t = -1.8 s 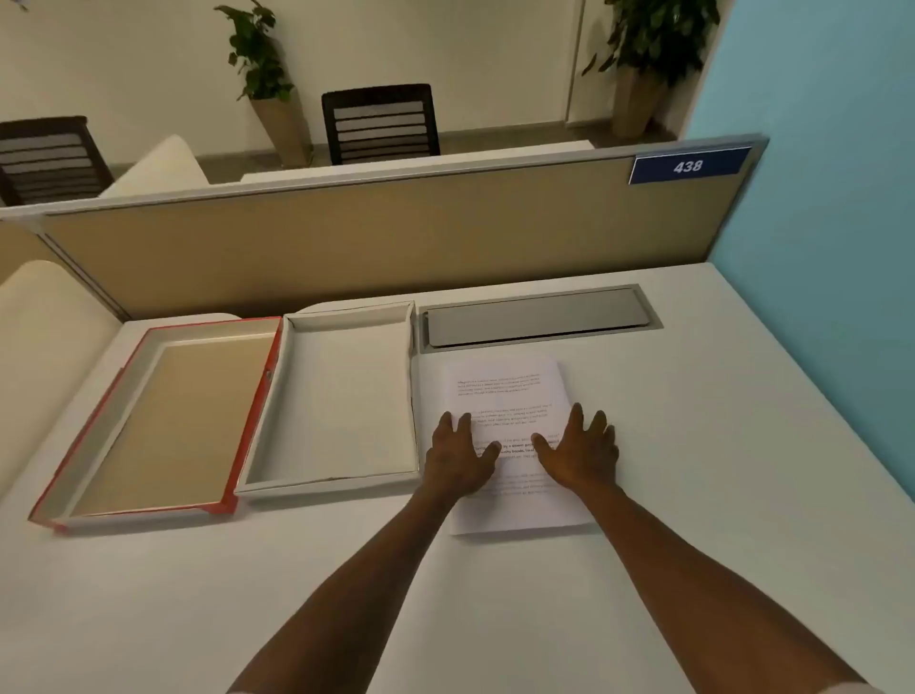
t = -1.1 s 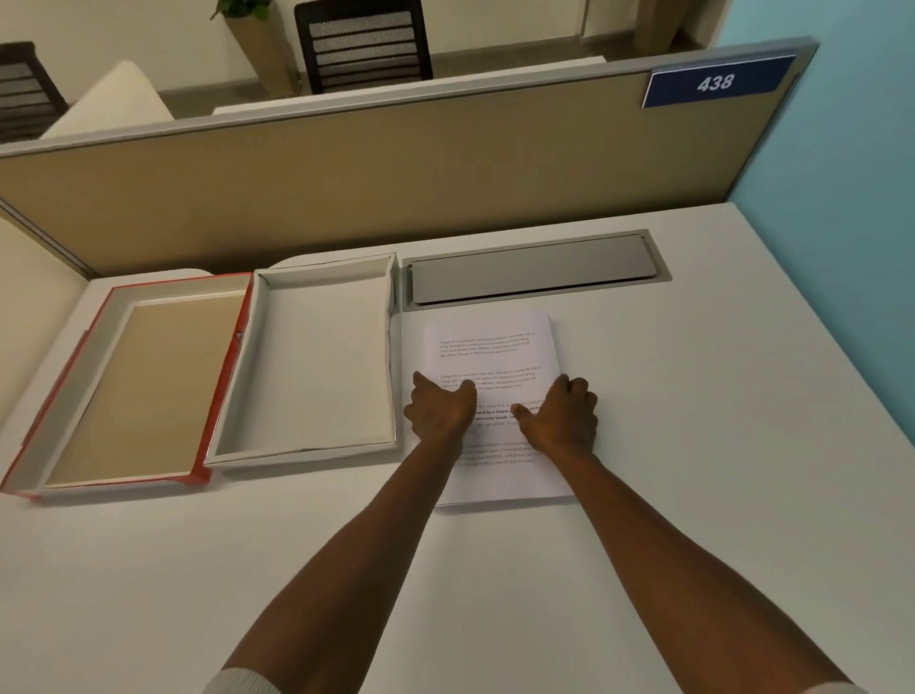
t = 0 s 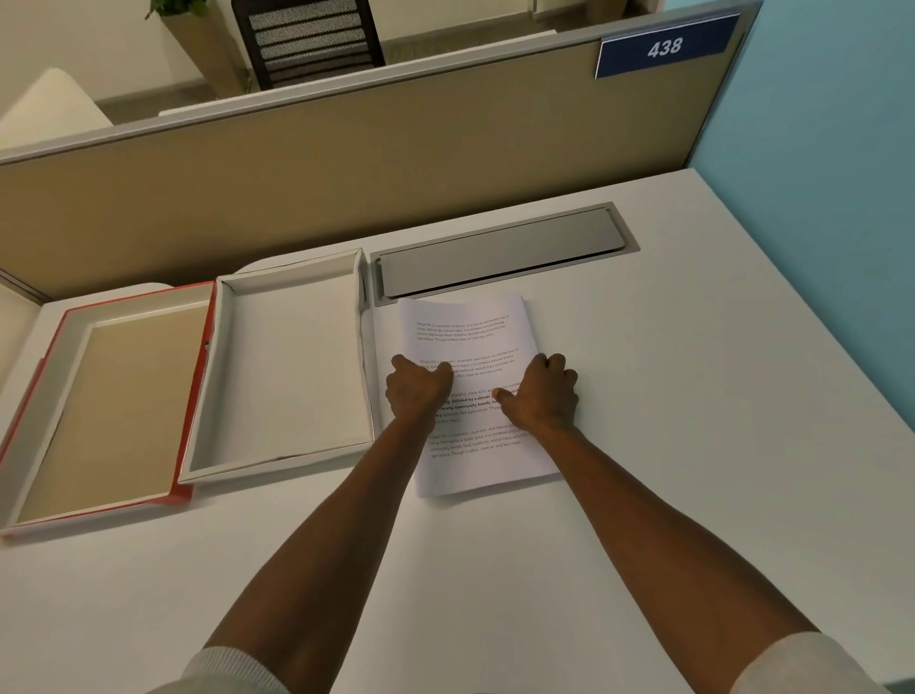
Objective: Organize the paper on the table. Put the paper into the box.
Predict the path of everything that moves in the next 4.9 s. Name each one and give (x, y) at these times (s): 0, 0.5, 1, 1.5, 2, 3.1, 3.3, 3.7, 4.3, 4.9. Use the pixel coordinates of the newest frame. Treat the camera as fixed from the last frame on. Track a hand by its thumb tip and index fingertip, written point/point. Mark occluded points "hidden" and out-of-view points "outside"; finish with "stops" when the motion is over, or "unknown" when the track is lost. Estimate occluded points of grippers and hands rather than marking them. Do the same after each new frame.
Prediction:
stack of printed white paper: (476, 389) (475, 389) (475, 389) (483, 380) (483, 361) (488, 362) (491, 364) (492, 356) (403, 332) (284, 337)
left hand: (447, 362)/(413, 361) (444, 356)/(409, 353) (438, 335)/(429, 346) (426, 342)/(428, 333) (406, 316)/(403, 297) (425, 341)/(406, 310) (418, 364)/(405, 326) (419, 374)/(417, 349) (315, 357)/(307, 326) (241, 326)/(227, 322)
right hand: (494, 391)/(539, 364) (495, 392)/(539, 365) (496, 392)/(539, 365) (518, 336)/(535, 335) (544, 351)/(556, 331) (539, 413)/(552, 382) (544, 400)/(555, 372) (554, 378)/(560, 356) (474, 342)/(484, 326) (323, 316)/(341, 317)

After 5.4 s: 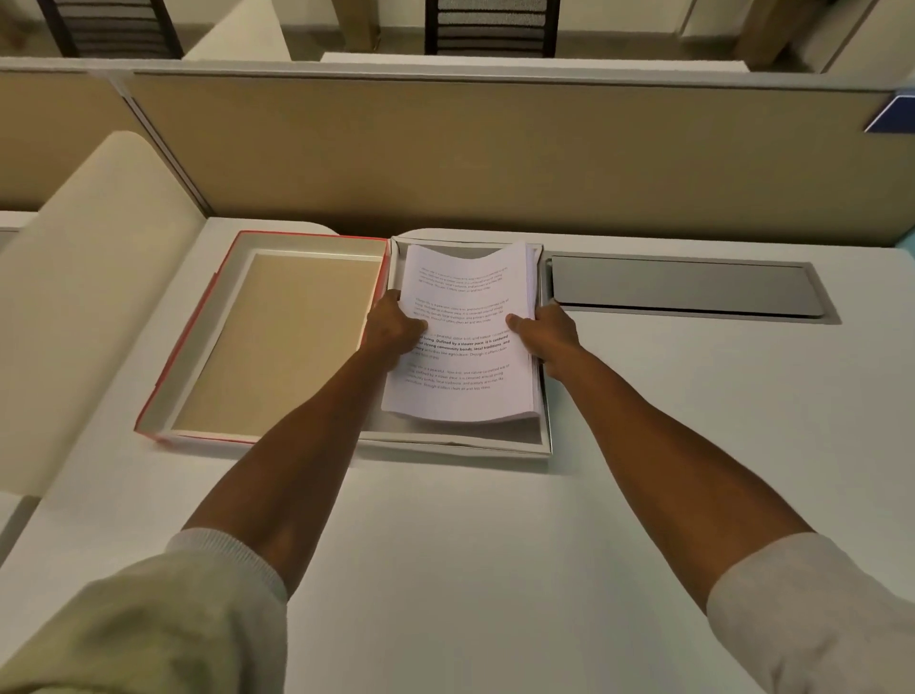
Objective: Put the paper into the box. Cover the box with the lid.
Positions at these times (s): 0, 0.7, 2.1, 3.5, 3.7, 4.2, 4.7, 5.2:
red-edged box lid: (277, 339) (277, 339) (277, 339) (277, 339) (268, 346) (231, 333) (276, 335) (306, 297)
left hand: (428, 319)/(411, 301) (425, 323)/(399, 281) (426, 348)/(416, 312) (178, 411)/(154, 388) (142, 402)/(154, 382) (104, 375)/(103, 336) (194, 366)/(156, 315) (225, 371)/(272, 383)
right hand: (508, 317)/(527, 320) (497, 320)/(514, 328) (473, 357)/(496, 331) (328, 437)/(347, 390) (333, 437)/(349, 390) (221, 296)/(246, 304) (217, 248)/(207, 248) (278, 232)/(277, 238)

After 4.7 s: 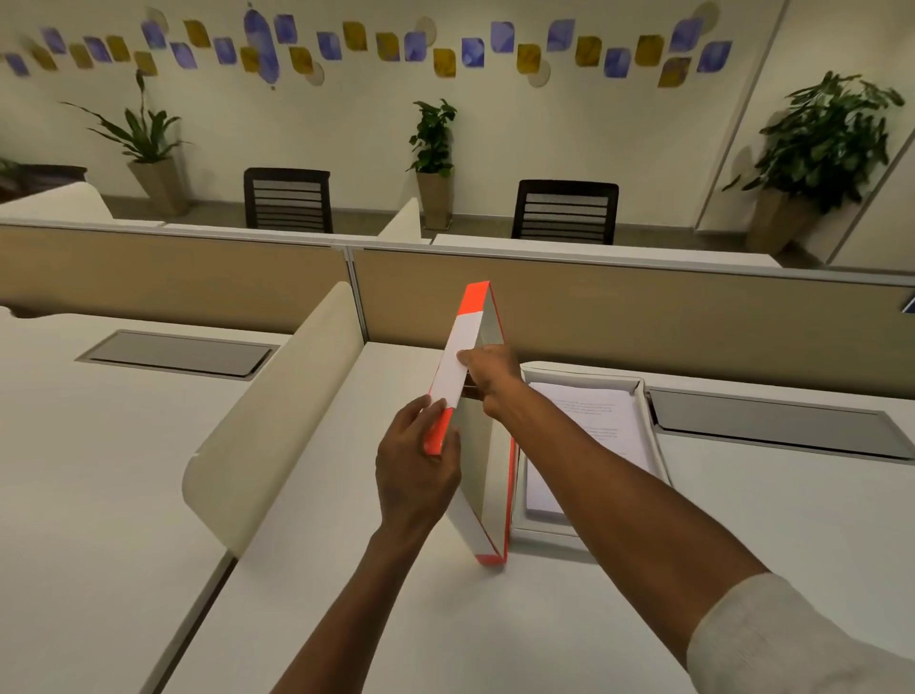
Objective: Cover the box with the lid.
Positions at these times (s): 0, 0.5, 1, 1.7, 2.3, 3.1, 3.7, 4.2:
red-edged box lid: (478, 426) (500, 401) (562, 432) (575, 446) (591, 445) (589, 451) stops
left hand: (471, 434)/(443, 398) (451, 448)/(466, 465) (494, 483)/(496, 469) (516, 471)/(502, 453) (534, 462)/(521, 448) (533, 471)/(518, 455) (530, 481)/(504, 455) (558, 494)/(530, 458)
right hand: (463, 360)/(463, 359) (550, 350)/(535, 355) (672, 394)/(665, 400) (663, 474)/(663, 456) (673, 473)/(685, 452) (670, 481)/(678, 456) (668, 490)/(678, 466) (643, 506)/(668, 479)

